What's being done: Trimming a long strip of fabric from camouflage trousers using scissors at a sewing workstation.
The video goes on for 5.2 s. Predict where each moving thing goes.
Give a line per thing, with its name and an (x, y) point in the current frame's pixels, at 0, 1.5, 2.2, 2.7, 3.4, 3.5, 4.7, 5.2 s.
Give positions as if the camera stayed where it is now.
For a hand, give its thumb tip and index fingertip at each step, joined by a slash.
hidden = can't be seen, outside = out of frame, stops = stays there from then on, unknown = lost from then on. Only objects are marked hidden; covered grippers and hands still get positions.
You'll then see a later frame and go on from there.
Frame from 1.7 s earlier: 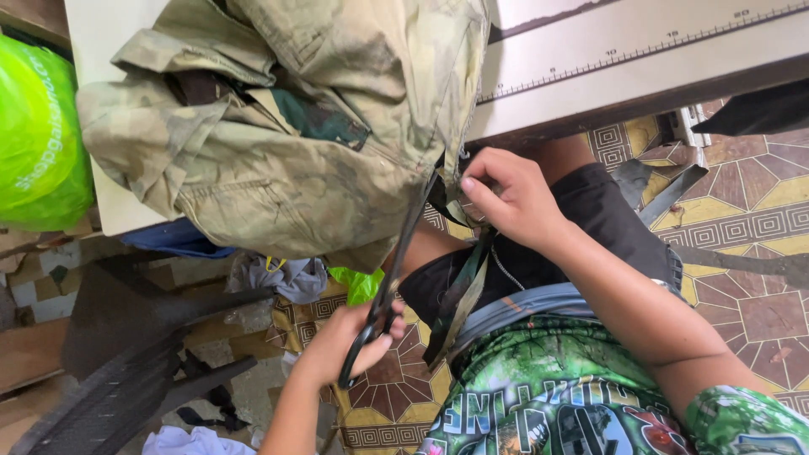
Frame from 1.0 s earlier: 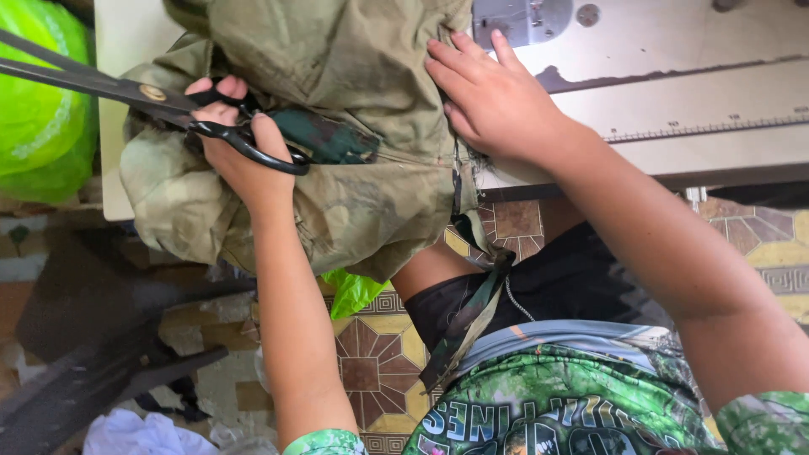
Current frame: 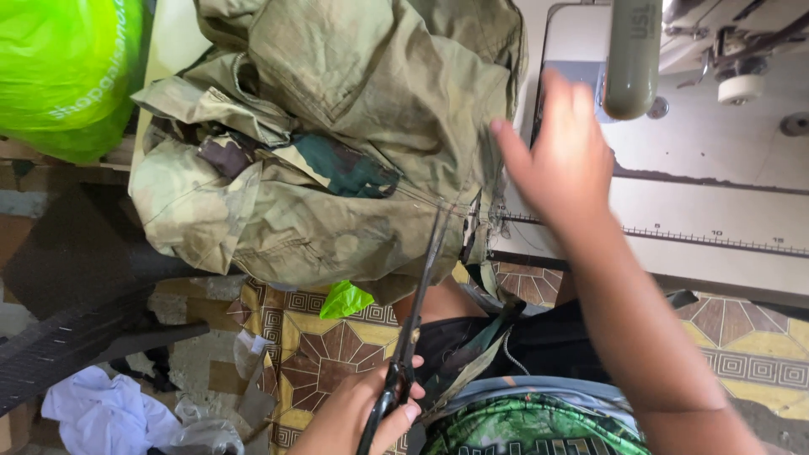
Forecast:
black-handled tailor's scissors: (407, 341) (215, 181) (356, 393) (354, 394) (398, 388) (400, 385) (436, 350) (447, 266)
camouflage trousers: (348, 139) (329, 177) (344, 152) stops
long camouflage fabric strip: (487, 322) (501, 297) (692, 278) (620, 260) (592, 290) (590, 290) (499, 221) (497, 245)
left hand: (413, 399)/(422, 359) (294, 164)/(273, 161) (405, 441)/(401, 393) (405, 438)/(402, 395) (440, 443)/(441, 400) (441, 441)/(441, 397) (442, 423)/(444, 372) (452, 337)/(456, 308)
right hand: (496, 121)/(539, 88) (499, 314)/(498, 298) outside (764, 415)/(758, 399) (748, 450)/(742, 447) (748, 450)/(741, 446) (486, 232)/(508, 234) (493, 243)/(517, 259)

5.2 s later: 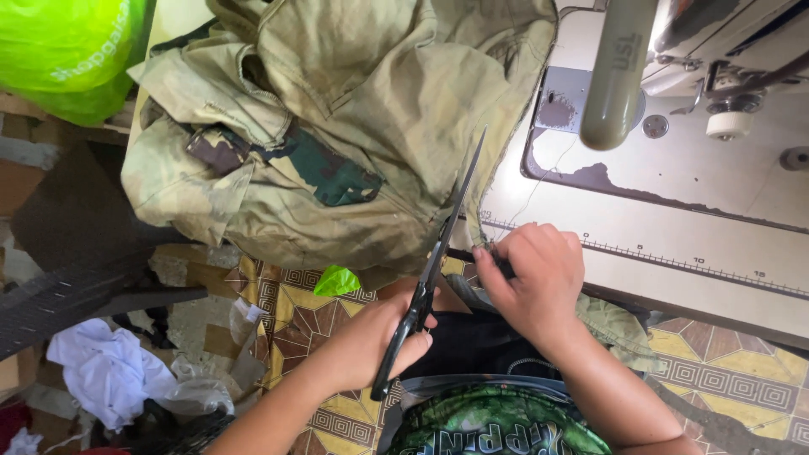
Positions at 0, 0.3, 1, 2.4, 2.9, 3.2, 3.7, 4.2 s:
black-handled tailor's scissors: (434, 263) (443, 257) (442, 250) (390, 338) (281, 107) (260, 11) (200, 188) (206, 223)
camouflage trousers: (348, 133) (344, 143) (348, 140) (347, 120) (367, 138) (366, 117) (367, 134) (366, 153)
long camouflage fabric strip: (487, 246) (479, 242) (479, 242) (499, 286) (506, 309) (512, 313) stops
left hand: (429, 334)/(438, 305) (442, 327)/(448, 310) (440, 320)/(442, 312) (367, 404)/(374, 399) (347, 207)/(362, 180) (331, 65)/(311, 12) (304, 189)/(270, 163) (309, 239)/(269, 202)
right hand: (482, 245)/(504, 264) (475, 243)/(498, 260) (479, 242)/(501, 263) (509, 313)/(533, 328) (515, 227)/(522, 205) (449, 103)/(483, 47) outside (473, 18)/outside

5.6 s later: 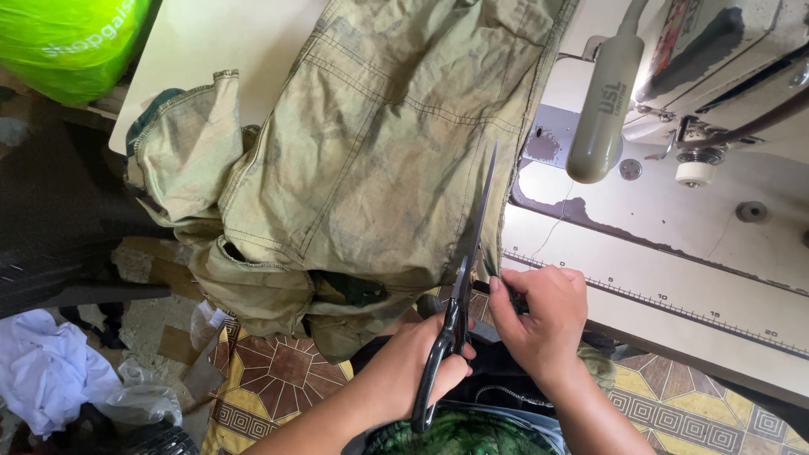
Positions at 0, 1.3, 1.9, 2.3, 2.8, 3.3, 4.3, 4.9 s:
black-handled tailor's scissors: (463, 278) (473, 249) (479, 241) (482, 214) (491, 210) (496, 219) stops
long camouflage fabric strip: (496, 259) (503, 271) (507, 274) (506, 280) (506, 292) (510, 300) (515, 325) (515, 338)
left hand: (462, 359)/(472, 337) (478, 329)/(486, 322) (478, 316)/(486, 309) (479, 292)/(492, 286) (484, 295)/(489, 301) (489, 304)/(497, 307) (503, 297)/(490, 311) (490, 296)/(496, 303)
right hand: (497, 281)/(500, 286) (508, 298)/(512, 306) (510, 304)/(513, 312) (507, 318)/(513, 326) (506, 338)/(513, 343) (508, 348)/(518, 355) (513, 384)/(523, 394) (516, 407)/(531, 424)

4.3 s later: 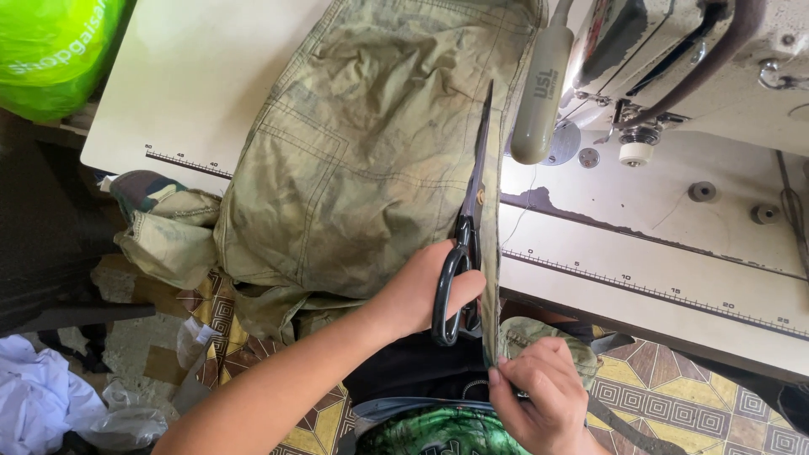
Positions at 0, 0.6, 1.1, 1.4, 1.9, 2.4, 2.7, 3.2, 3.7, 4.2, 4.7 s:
black-handled tailor's scissors: (470, 205) (465, 206) (457, 201) (450, 210) (449, 210) (446, 197) (452, 192) (465, 203) (463, 202) (495, 173) (495, 176)
long camouflage fabric strip: (490, 310) (491, 322) (494, 333) (491, 332) (484, 334) (490, 334) (488, 332) (490, 335) (497, 339) (504, 337) (508, 338)
left hand: (476, 281)/(463, 295) (463, 281)/(470, 288) (455, 285)/(465, 274) (444, 290)/(453, 283) (439, 290)/(453, 280) (435, 280)/(442, 269) (433, 278)/(447, 268) (460, 288)/(463, 277) (442, 280)/(450, 278) (480, 252)/(495, 245) (482, 256)/(489, 256)
right hand: (492, 368)/(502, 377) (496, 390)/(511, 405) (506, 412)/(523, 431) (505, 419)/(520, 434) (501, 427)/(517, 440) (505, 427)/(523, 443) (508, 432)/(526, 449) (505, 440)/(518, 448) (507, 440)/(519, 445) (506, 445)/(521, 454) (518, 445)/(528, 450)

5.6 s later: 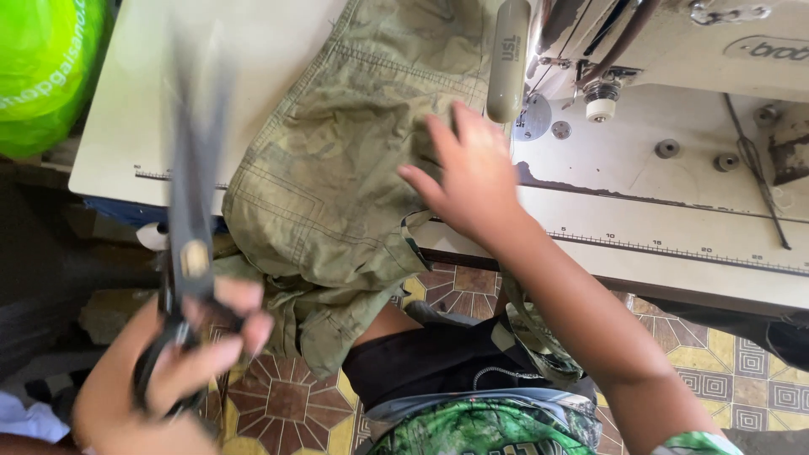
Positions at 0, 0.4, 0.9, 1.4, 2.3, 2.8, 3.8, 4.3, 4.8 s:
black-handled tailor's scissors: (192, 259) (210, 134) (250, 245) (448, 382) (456, 263) (454, 267) (452, 230) (454, 219) (467, 204)
camouflage trousers: (354, 164) (359, 174) (382, 184) stops
long camouflage fabric strip: (531, 322) (531, 322) (495, 261) (506, 254) (491, 259) (489, 257) (486, 254) (484, 252) (488, 261)
left hand: (236, 340)/(259, 307) (300, 185)/(285, 152) (322, 308)/(320, 276) outside/(461, 404) (476, 338)/(478, 306) (470, 339)/(470, 320) (467, 302)/(469, 280) (469, 294)/(475, 279) (475, 278)/(479, 271)
right hand: (405, 176)/(433, 125) (371, 245)/(380, 165) (467, 270)/(472, 235) (484, 228)/(498, 227) (492, 243)/(504, 224) (492, 241)/(504, 224) (496, 250)/(505, 233) (498, 257)/(507, 238) (503, 269)/(513, 251)

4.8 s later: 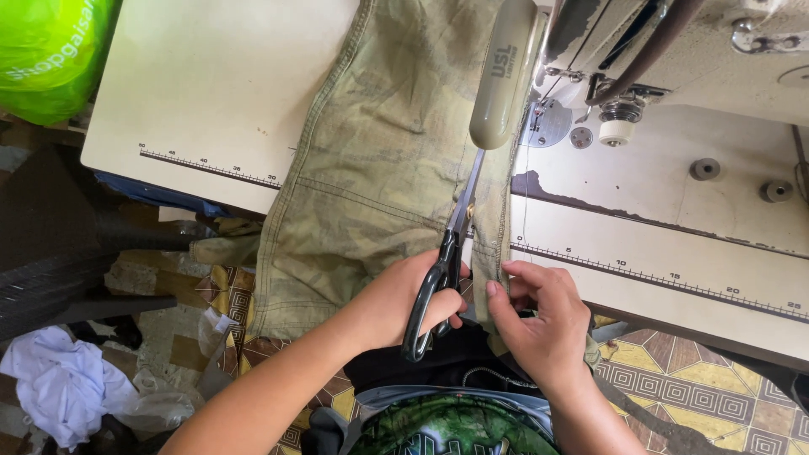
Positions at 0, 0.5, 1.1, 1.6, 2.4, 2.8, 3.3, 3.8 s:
black-handled tailor's scissors: (460, 217) (469, 200) (483, 179) (492, 157) (482, 135) (480, 112) (487, 98) (359, 193)
long camouflage fabric strip: (490, 265) (496, 265) (503, 270) (506, 271) (510, 283) (516, 282) (516, 291) (616, 351)
left hand: (457, 299)/(466, 289) (465, 284)/(477, 272) (473, 263)/(483, 259) (480, 234)/(481, 263) (484, 207)/(471, 214) (476, 187)/(477, 190) (483, 169)/(489, 180) (359, 248)/(363, 241)
right hand: (496, 286)/(508, 268) (501, 291)/(515, 271) (507, 293)/(522, 275) (511, 297)/(523, 281) (519, 302)/(533, 290) (525, 301)/(540, 288) (528, 312)/(543, 298) (663, 389)/(674, 384)

